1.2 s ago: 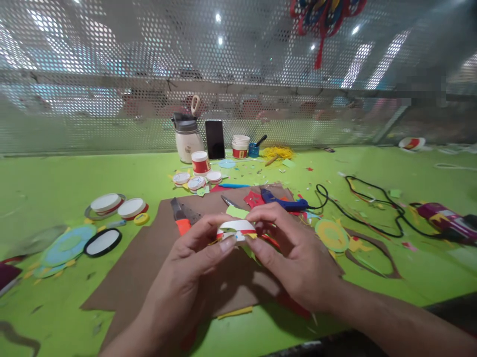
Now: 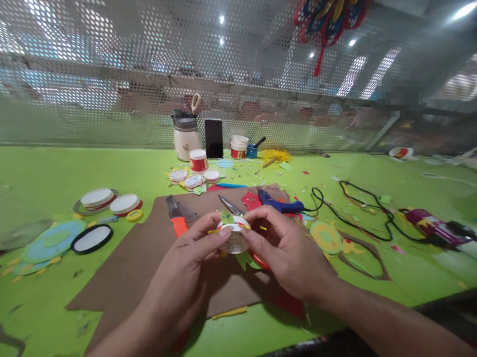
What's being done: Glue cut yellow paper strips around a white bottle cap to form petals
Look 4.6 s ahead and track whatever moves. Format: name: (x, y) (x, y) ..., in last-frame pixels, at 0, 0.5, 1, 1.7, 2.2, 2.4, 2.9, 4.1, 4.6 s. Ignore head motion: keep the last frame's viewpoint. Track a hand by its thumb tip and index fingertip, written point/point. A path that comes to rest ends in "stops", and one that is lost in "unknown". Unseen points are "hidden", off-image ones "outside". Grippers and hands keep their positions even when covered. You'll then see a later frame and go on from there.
white round paper craft with yellow and green tabs: (234, 233) (234, 234) (235, 228) (238, 230) stops
left hand: (237, 229)/(236, 224) (235, 227)/(237, 219) (242, 238)/(241, 218) (248, 247)/(239, 221) (238, 233)/(229, 223) (229, 227)/(235, 217) (249, 250)/(242, 225) (231, 222)/(242, 218) (234, 224)/(247, 222)
right hand: (243, 231)/(243, 227) (243, 228)/(244, 225) (253, 233)/(246, 220) (256, 231)/(247, 220) (253, 235)/(249, 214) (255, 230)/(248, 213) (257, 230)/(248, 210) (251, 218)/(250, 220) (250, 219)/(251, 217)

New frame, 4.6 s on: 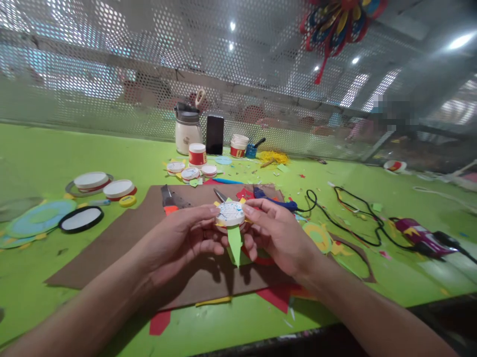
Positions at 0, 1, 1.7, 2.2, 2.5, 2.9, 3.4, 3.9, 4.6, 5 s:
white round paper craft with yellow and green tabs: (230, 215) (233, 209) (235, 210) (235, 212) (235, 212) (236, 213) (234, 210) (233, 216) (232, 216) (240, 241)
left hand: (226, 212)/(239, 212) (227, 224)/(223, 194) (219, 226)/(229, 205) (218, 227)/(228, 204) (219, 226)/(232, 203) (220, 228)/(233, 205) (222, 223)/(230, 203) (226, 224)/(228, 209) (226, 223)/(227, 210) (247, 233)/(250, 231)
right hand: (242, 207)/(243, 208) (246, 226)/(239, 196) (250, 222)/(243, 200) (250, 223)/(244, 204) (251, 222)/(244, 203) (250, 222)/(244, 204) (247, 223)/(242, 206) (252, 226)/(244, 208) (250, 238)/(240, 207) (244, 214)/(247, 220)

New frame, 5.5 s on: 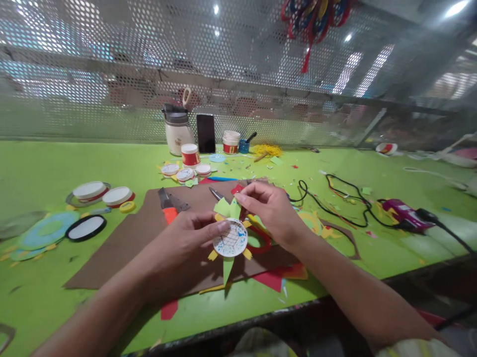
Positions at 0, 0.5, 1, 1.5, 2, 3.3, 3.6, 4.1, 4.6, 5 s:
white round paper craft with yellow and green tabs: (230, 238) (218, 222) (207, 207) (210, 208) (210, 208) (213, 209) (211, 213) (213, 212) (217, 216) (221, 221)
left hand: (234, 226)/(239, 230) (223, 210)/(225, 212) (208, 200)/(212, 199) (214, 208)/(215, 197) (213, 206)/(216, 196) (216, 209)/(219, 192) (218, 217)/(220, 197) (216, 215)/(220, 194) (221, 214)/(225, 198) (228, 222)/(232, 204)
right hand: (236, 197)/(239, 204) (242, 194)/(243, 203) (222, 231)/(224, 242) (223, 229)/(220, 241) (221, 229)/(218, 241) (226, 210)/(228, 212) (223, 214)/(226, 217) (231, 217)/(223, 212) (241, 197)/(234, 211) (232, 206)/(233, 217)

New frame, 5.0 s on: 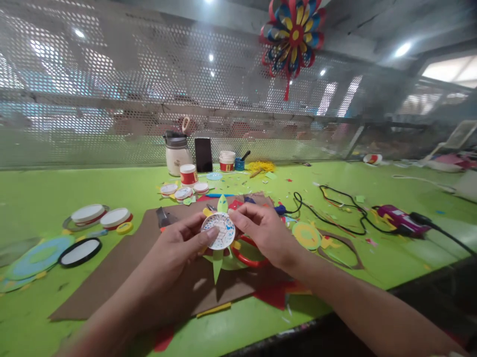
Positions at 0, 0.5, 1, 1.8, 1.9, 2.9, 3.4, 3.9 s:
white round paper craft with yellow and green tabs: (218, 231) (220, 234) (219, 233) (220, 245) (220, 252) (223, 251) (222, 256) (228, 244)
left hand: (225, 231)/(229, 215) (224, 234)/(228, 214) (226, 234)/(228, 217) (219, 226)/(219, 234) (224, 235)/(220, 242) (207, 230)/(217, 235) (223, 236)/(218, 243) (210, 236)/(215, 233)
right hand: (229, 216)/(230, 228) (230, 218)/(233, 222) (243, 197)/(239, 213) (220, 239)/(220, 210) (216, 243)/(218, 210) (223, 243)/(218, 211) (223, 249)/(217, 213) (225, 237)/(223, 207)

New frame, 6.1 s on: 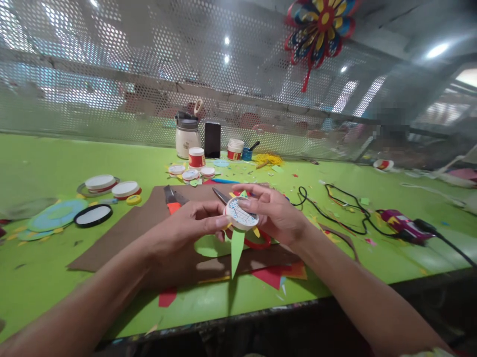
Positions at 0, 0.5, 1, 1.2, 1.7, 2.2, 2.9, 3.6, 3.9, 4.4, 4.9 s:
white round paper craft with yellow and green tabs: (241, 214) (238, 216) (227, 198) (224, 193) (223, 196) (230, 205) (240, 217) (239, 213) (238, 213) (231, 206) (187, 171)
left hand: (231, 220)/(233, 226) (237, 214)/(244, 215) (223, 201)/(232, 197) (220, 198)/(228, 194) (221, 201)/(227, 199) (228, 207)/(225, 209) (235, 219)/(237, 220) (233, 216)/(236, 218) (234, 217)/(237, 219) (226, 208)/(233, 200) (190, 174)/(186, 174)
right hand: (239, 205)/(234, 190) (236, 206)/(232, 191) (240, 190)/(235, 190) (236, 197)/(233, 190) (235, 200)/(232, 192) (251, 180)/(244, 188) (246, 189)/(246, 195) (245, 191)/(247, 196) (246, 191)/(247, 195) (253, 178)/(246, 194) (236, 198)/(235, 209)

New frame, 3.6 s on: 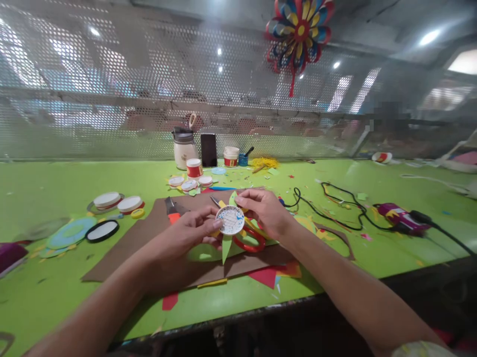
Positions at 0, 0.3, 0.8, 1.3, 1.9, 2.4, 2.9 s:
white round paper craft with yellow and green tabs: (230, 220) (229, 220) (223, 213) (178, 184) (224, 213) (226, 216) (219, 210)
left hand: (224, 224)/(228, 225) (225, 224)/(229, 226) (218, 216)/(226, 208) (185, 188)/(182, 187) (218, 215)/(221, 215) (220, 218)/(223, 221) (215, 212)/(217, 214)
right hand: (233, 200)/(237, 204) (235, 199)/(237, 203) (240, 187)/(236, 201) (227, 207)/(228, 216) (231, 194)/(232, 198) (234, 195)/(238, 196) (239, 186)/(235, 198)

